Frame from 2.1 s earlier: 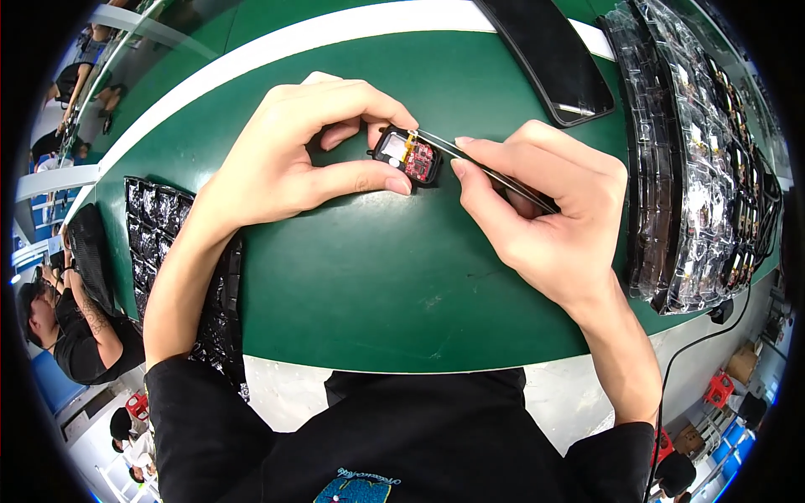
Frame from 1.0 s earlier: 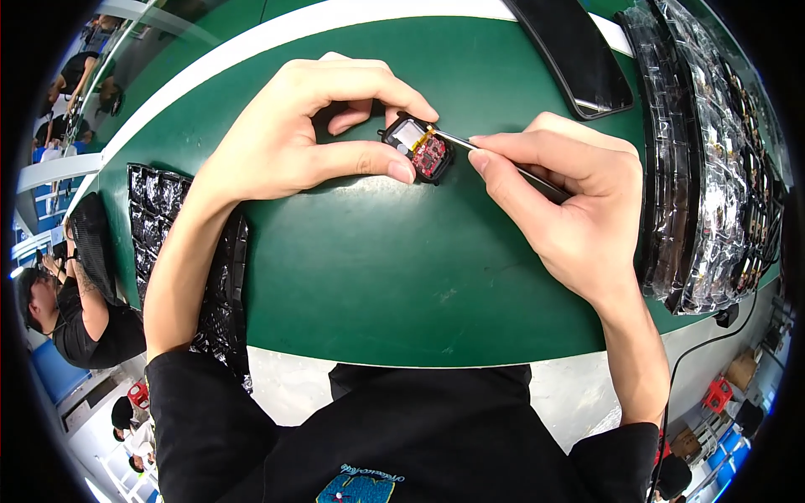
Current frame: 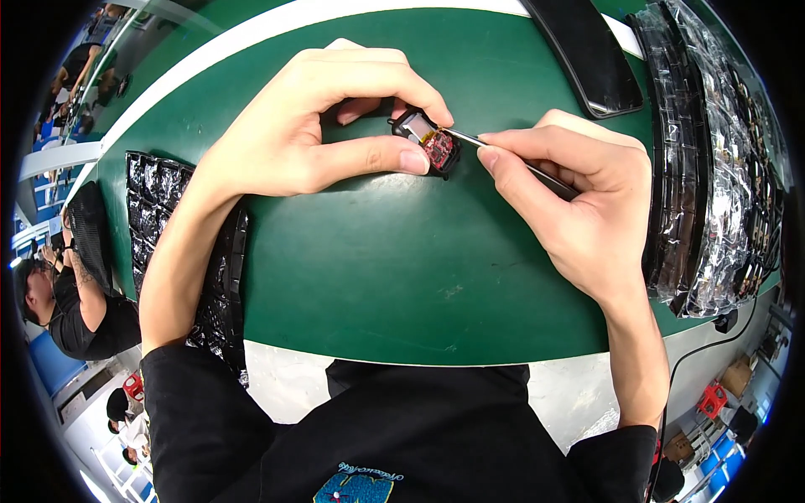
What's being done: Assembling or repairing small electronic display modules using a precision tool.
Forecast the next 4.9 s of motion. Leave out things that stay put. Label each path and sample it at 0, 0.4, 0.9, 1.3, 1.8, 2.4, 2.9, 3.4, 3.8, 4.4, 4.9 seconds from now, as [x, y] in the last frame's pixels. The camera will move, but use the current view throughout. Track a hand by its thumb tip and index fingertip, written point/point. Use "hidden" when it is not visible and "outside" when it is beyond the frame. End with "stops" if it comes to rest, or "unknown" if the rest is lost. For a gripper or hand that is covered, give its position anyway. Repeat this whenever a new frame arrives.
metal tweezers: [511, 161] [511, 161] [509, 161] [506, 161] [529, 138] [505, 116] [482, 122] [476, 123] [507, 135] [513, 137] [535, 103]
black watch module with red circuit board: [425, 141] [422, 141] [424, 141] [424, 140] [426, 140] [375, 50] hidden [720, 51] stops
black watch module with red circuit board: hidden hidden hidden hidden [127, 59] [127, 59] [127, 59] [127, 59] [127, 59] [153, 44] [417, 73]
left hand: [404, 178]/[434, 121] [407, 179]/[431, 122] [403, 180]/[430, 122] [403, 178]/[432, 121] [402, 183]/[441, 108] [367, 80]/[374, 39] [702, 49]/[696, 15] [695, 37]/[708, 24] outside [184, 33]/[168, 29] [417, 136]/[463, 34]
right hand: [493, 157]/[485, 140] [493, 157]/[485, 141] [492, 157]/[485, 143] [493, 163]/[486, 146] [509, 138]/[506, 125] [495, 113]/[490, 100] [477, 123]/[470, 111] [469, 126]/[463, 113] [495, 136]/[489, 120] [494, 137]/[493, 120] [526, 110]/[520, 94]

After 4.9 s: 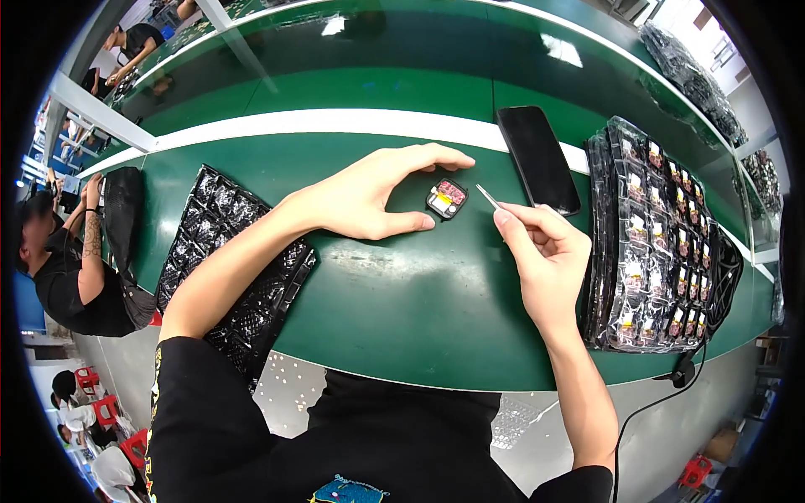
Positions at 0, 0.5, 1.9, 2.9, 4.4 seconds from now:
metal tweezers: [504, 213] [493, 218] [497, 242] [491, 245] [488, 251]
black watch module with red circuit board: [447, 199] [450, 201] [449, 226] [444, 230] [439, 235]
left hand: [430, 226]/[468, 165] [433, 229]/[450, 181] [424, 251]/[452, 209] [418, 252]/[449, 214] [414, 255]/[444, 224]
right hand: [498, 217]/[496, 207] [492, 227]/[491, 214] [491, 241]/[488, 227] [484, 245]/[481, 232] [478, 251]/[475, 240]

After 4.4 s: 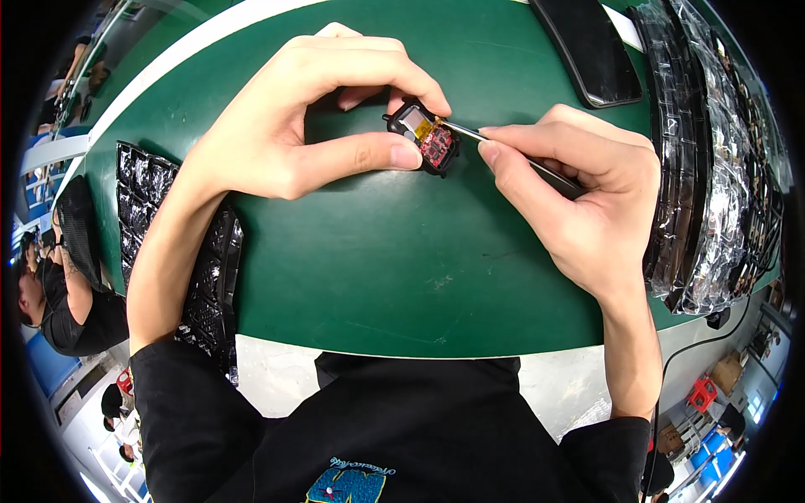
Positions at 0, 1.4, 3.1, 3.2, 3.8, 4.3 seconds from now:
metal tweezers: [512, 153] [537, 126] [483, 106] [477, 104] [491, 108] [504, 121]
black watch module with red circuit board: [423, 136] [428, 130] [738, 99] stops
left hand: [389, 171]/[431, 113] [399, 173]/[438, 100] [707, 47]/[705, 21] [701, 42]/[697, 15] [721, 110]/[710, 62] [601, 12]/outside
right hand: [494, 153]/[488, 136] [524, 124]/[521, 113] [480, 109]/[476, 96] [477, 109]/[473, 96] [489, 113]/[481, 98] [492, 125]/[491, 107]

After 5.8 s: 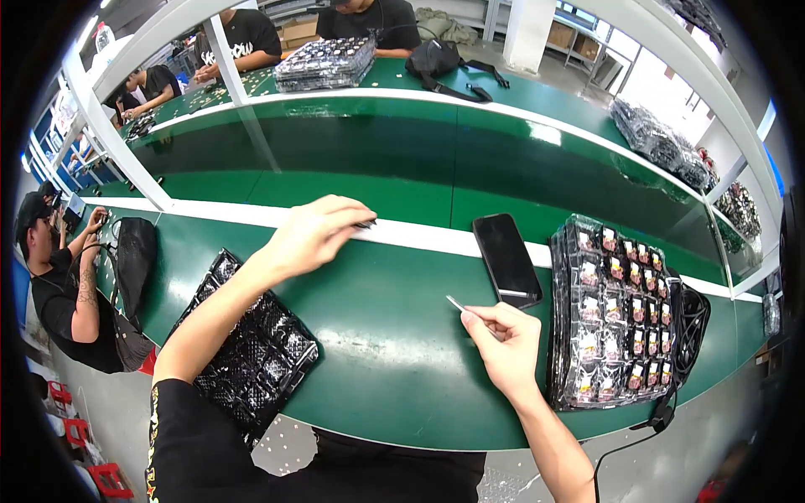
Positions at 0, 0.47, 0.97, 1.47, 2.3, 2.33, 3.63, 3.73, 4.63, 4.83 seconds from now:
black watch module with red circuit board: [365, 223] [463, 339] [463, 339] [450, 328] [435, 318] stops
left hand: [355, 231]/[370, 215] [413, 308]/[438, 295] [421, 351]/[442, 305] [423, 340]/[440, 306] [414, 332]/[441, 300] [414, 334]/[442, 302] [413, 325]/[438, 303] [413, 324]/[437, 303] [412, 326]/[433, 302] [406, 328]/[432, 303]

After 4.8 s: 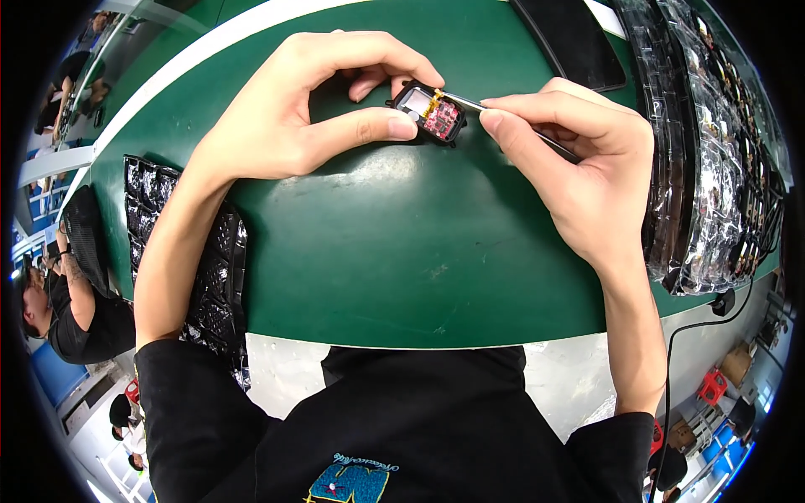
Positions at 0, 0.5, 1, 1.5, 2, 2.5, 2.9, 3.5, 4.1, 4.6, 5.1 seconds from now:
metal tweezers: [509, 123] [515, 130] [510, 131] [505, 132] [517, 103] [507, 87] [497, 71] [479, 86] [504, 95] [511, 105] [526, 98]
black watch module with red circuit board: [429, 112] [429, 117] [426, 119] [426, 118] [423, 120] [410, 105] [390, 51] [733, 117] [736, 131] stops
black watch module with red circuit board: hidden hidden hidden hidden hidden hidden hidden hidden hidden [136, 76] [170, 20]
left hand: [388, 137]/[429, 84] [387, 137]/[432, 90] [390, 139]/[435, 96] [390, 141]/[430, 98] [401, 166]/[433, 94] [397, 142]/[412, 82] [382, 83]/[386, 30] [715, 126]/[738, 106] outside [152, 66]/[140, 63] [250, 15]/outside
right hand: [493, 123]/[486, 106] [495, 126]/[485, 112] [490, 130]/[481, 116] [494, 135]/[488, 125] [501, 101]/[499, 91] [496, 78]/[491, 68] [491, 68]/[484, 61] [478, 85]/[470, 72] [493, 92]/[492, 84] [501, 103]/[504, 95] [517, 98]/[514, 95]

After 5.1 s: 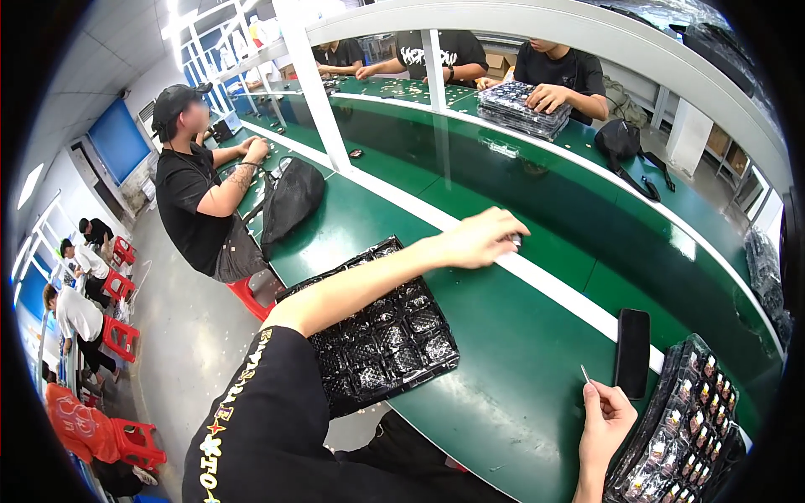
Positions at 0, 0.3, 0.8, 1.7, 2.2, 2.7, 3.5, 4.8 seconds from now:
metal tweezers: [592, 389] [595, 385] [595, 389] [584, 396] [575, 394] stops
black watch module with red circuit board: [513, 239] [527, 272] [552, 348] [564, 359] [558, 361] [552, 369] [555, 366] [543, 369]
left hand: [512, 248]/[522, 234] [553, 370]/[567, 363] [541, 379]/[562, 352] [537, 391]/[561, 366] [529, 383]/[556, 361] [525, 384]/[557, 361] [529, 381]/[560, 356] [522, 382]/[554, 360]
right hand: [589, 387]/[588, 385] [594, 385]/[591, 384] [594, 390]/[592, 389] [580, 394]/[580, 391] [570, 393]/[574, 388] [569, 388]/[571, 382] [570, 388]/[577, 378] [567, 391]/[569, 382]

